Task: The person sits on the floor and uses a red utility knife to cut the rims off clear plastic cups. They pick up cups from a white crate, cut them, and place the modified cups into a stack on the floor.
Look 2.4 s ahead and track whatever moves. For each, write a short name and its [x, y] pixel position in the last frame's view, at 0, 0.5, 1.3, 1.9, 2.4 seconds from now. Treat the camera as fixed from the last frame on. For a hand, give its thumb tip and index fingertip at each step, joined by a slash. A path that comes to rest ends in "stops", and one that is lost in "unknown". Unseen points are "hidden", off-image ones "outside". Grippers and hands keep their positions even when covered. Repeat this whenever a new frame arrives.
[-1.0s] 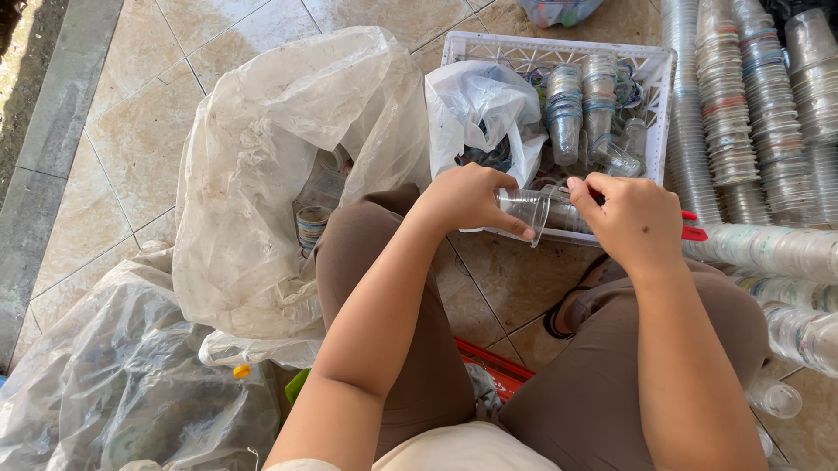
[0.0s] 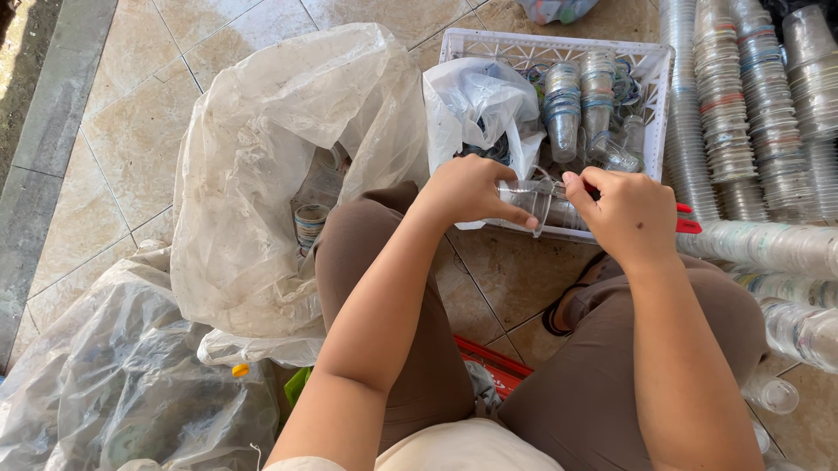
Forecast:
clear plastic cup: [522, 203] [521, 203] [512, 198] [515, 195] [491, 192]
red utility knife: [631, 209] [630, 208] [629, 205] [616, 215] [621, 191]
left hand: [530, 228]/[510, 185] [533, 218]/[506, 197] [525, 210]/[499, 197] [524, 214]/[500, 184] [503, 216]/[475, 181]
right hand: [572, 174]/[601, 209] [573, 172]/[599, 208] [572, 168]/[595, 204] [601, 149]/[585, 164] [581, 172]/[584, 145]

